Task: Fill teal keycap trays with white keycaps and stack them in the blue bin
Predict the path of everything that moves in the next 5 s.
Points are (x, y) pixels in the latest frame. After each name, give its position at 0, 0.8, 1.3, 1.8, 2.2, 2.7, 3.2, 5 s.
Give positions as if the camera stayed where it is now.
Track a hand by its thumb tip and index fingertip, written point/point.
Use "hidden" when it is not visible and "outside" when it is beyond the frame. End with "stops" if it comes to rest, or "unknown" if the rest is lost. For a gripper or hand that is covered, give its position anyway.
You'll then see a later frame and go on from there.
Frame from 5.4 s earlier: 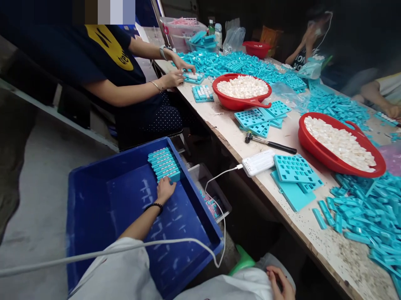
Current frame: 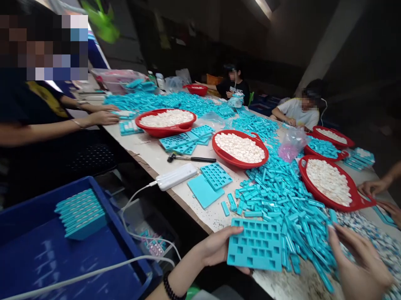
teal keycap tray: (255, 244) (250, 243) (250, 243) (251, 246) (251, 245) (252, 245) (251, 243) (257, 283)
left hand: (243, 229)/(256, 234) (244, 235)/(251, 219) (244, 235)/(251, 218) (253, 226)/(256, 225) (254, 224)/(255, 225) (257, 228)/(255, 224) (254, 222)/(250, 220) unknown
right hand: (330, 231)/(336, 228) (244, 226)/(242, 221) (249, 226)/(245, 221) (251, 230)/(245, 222) (256, 227)/(247, 220) (255, 227)/(247, 218) (258, 225)/(249, 220) (252, 291)/(254, 253)

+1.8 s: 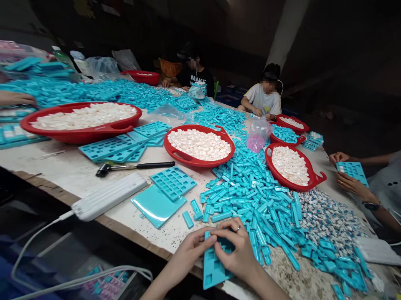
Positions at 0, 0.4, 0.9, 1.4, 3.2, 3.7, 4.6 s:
teal keycap tray: (217, 260) (217, 259) (218, 258) (218, 256) outside outside (234, 263)
small blue and white key switch: hidden hidden hidden hidden outside outside (223, 234)
right hand: (218, 240)/(209, 234) (223, 236)/(212, 230) (222, 235)/(211, 229) (225, 233)/(214, 230) outside/(215, 275) outside/(221, 289) (294, 236)/(288, 228)

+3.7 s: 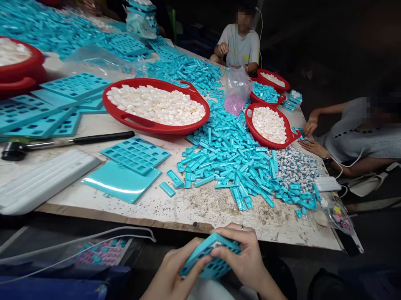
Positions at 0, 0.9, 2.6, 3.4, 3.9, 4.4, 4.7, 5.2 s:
teal keycap tray: (211, 257) (218, 216) (220, 219) (220, 217) (214, 209) (215, 209) (213, 210) (213, 213)
small blue and white key switch: (216, 246) (206, 196) (202, 201) (202, 200) (198, 197) (201, 196) (201, 197) hidden
teal keycap: hidden (272, 193) hidden hidden hidden hidden (209, 196) hidden
left hand: (208, 262)/(212, 252) (210, 200)/(210, 187) (206, 214)/(208, 195) (207, 208)/(208, 193) (205, 203)/(203, 190) (207, 201)/(207, 186) (208, 202)/(210, 187) (208, 203)/(211, 187)
right hand: (209, 252)/(207, 238) (270, 187)/(265, 182) unknown

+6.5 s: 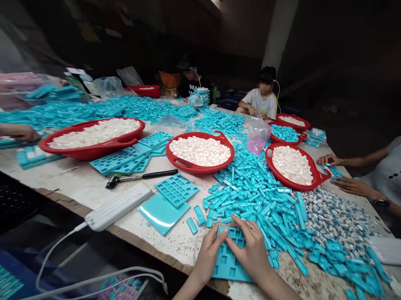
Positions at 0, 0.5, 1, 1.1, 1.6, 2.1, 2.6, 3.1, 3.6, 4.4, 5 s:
teal keycap tray: (232, 254) (234, 253) (231, 249) (232, 248) (236, 244) (237, 242) (239, 244) (237, 246) (237, 249) stops
oblong teal keycap: hidden hidden hidden hidden hidden hidden (290, 202) (225, 225) stops
left hand: (229, 227)/(234, 227) (229, 224)/(233, 221) (225, 224)/(223, 220) (228, 224)/(225, 219) (228, 218)/(228, 219) (226, 219)/(228, 219) (226, 220)/(228, 220) (232, 226)/(229, 220) (231, 226)/(230, 223) stops
right hand: (230, 234)/(231, 216) (230, 231)/(228, 223) (227, 231)/(228, 221) (229, 231)/(228, 221) (271, 202)/(268, 194) (333, 203)/(335, 201) (283, 200)/(280, 198) (233, 230)/(231, 222) (236, 231)/(231, 228) stops

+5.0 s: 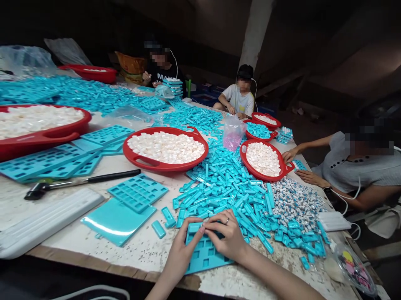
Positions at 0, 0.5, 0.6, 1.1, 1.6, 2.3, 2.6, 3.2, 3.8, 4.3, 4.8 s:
handful of white keycaps: hidden hidden hidden hidden hidden (220, 147) (238, 178) (236, 182) stops
white keycap: hidden hidden hidden hidden hidden hidden hidden hidden hidden (204, 215) (209, 223)
right hand: (206, 230)/(202, 229) (206, 231)/(202, 229) (207, 232)/(202, 230) (171, 165)/(174, 149) (168, 165)/(175, 150) (215, 148)/(215, 151) (235, 178)/(234, 177) (227, 176)/(228, 172) (189, 181)/(188, 179) (205, 212)/(203, 205) (209, 226)/(208, 219)

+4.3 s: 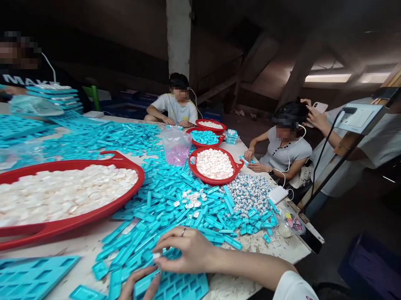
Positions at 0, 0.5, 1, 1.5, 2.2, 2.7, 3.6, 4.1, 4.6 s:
teal keycap tray: (174, 292) (173, 291) (173, 290) (171, 294) (170, 298) outside (170, 295) (157, 282) (157, 296)
oblong teal keycap: (150, 282) (149, 282) (154, 277) (150, 280) (149, 282) (147, 287) (150, 279) (132, 288) (131, 294)
white keycap: (157, 257) (168, 261) (173, 257) (161, 275) hidden hidden hidden hidden hidden
right hand: (157, 253)/(152, 247) (168, 266)/(165, 257) (175, 263)/(167, 258) (162, 279)/(158, 278) (159, 280)/(160, 276) (161, 282)/(157, 277) (164, 276)/(158, 266) (160, 287)/(160, 255) (167, 279)/(163, 260)

